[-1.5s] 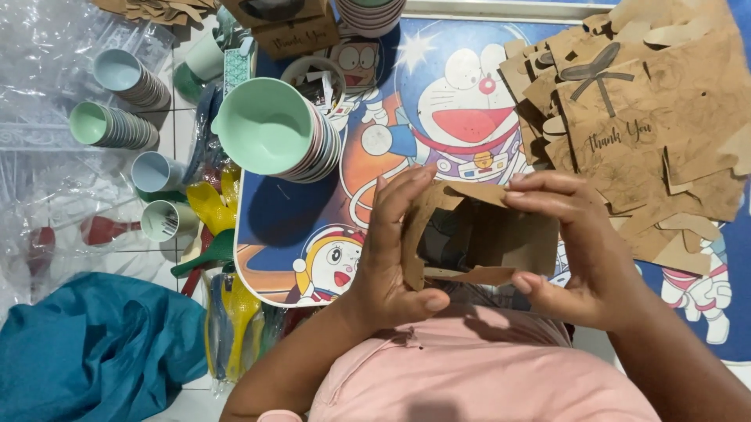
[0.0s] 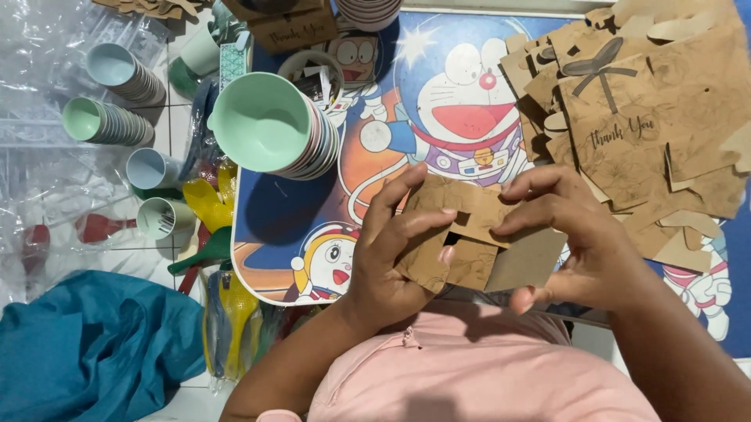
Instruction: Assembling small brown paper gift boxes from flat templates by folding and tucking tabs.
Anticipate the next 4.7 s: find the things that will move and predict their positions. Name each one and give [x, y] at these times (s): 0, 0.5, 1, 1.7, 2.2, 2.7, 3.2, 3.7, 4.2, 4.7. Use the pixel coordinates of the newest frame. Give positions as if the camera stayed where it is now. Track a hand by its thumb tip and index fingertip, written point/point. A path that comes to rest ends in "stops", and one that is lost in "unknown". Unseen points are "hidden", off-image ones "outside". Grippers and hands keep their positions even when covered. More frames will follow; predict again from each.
brown paper gift box: [475, 234] [478, 233] [479, 234] [465, 237] [461, 249] [456, 247] [458, 242] [461, 247] stops
left hand: [450, 248]/[447, 213] [439, 274]/[442, 209] [448, 276]/[438, 205] [431, 259]/[440, 236] [450, 299]/[447, 278] [421, 310]/[420, 297] [428, 294]/[442, 265] [433, 279]/[447, 267] [440, 289]/[453, 285] [447, 268]/[473, 227]
right hand: [521, 307]/[502, 230] [522, 299]/[503, 223] [521, 298]/[504, 224] [537, 274]/[530, 228] [527, 284]/[502, 245] [521, 240]/[517, 204] [499, 244]/[497, 253] [499, 243]/[495, 247] [509, 236]/[503, 240] [510, 233]/[508, 241]

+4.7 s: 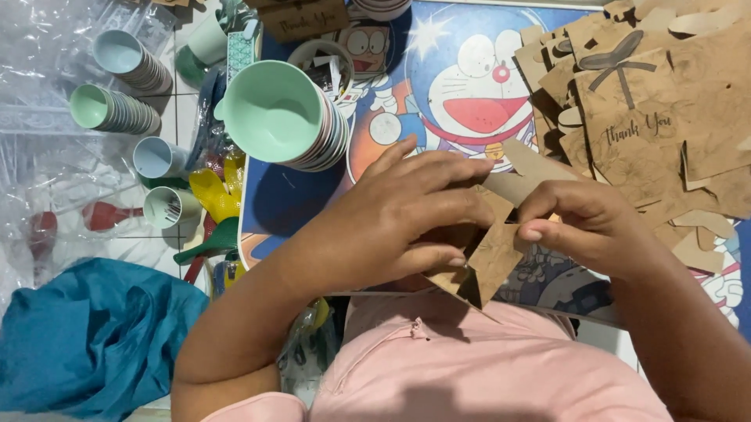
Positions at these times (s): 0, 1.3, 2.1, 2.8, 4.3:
brown paper gift box: [479, 240] [477, 249] stops
left hand: [461, 263]/[489, 222] [460, 322]/[473, 218] [461, 324]/[469, 233] [464, 325]/[472, 230] [463, 321]/[465, 222]
right hand: [525, 230]/[522, 238] [508, 246]/[534, 235] [538, 229]/[521, 237] [553, 239]/[530, 249] [537, 265]/[492, 235]

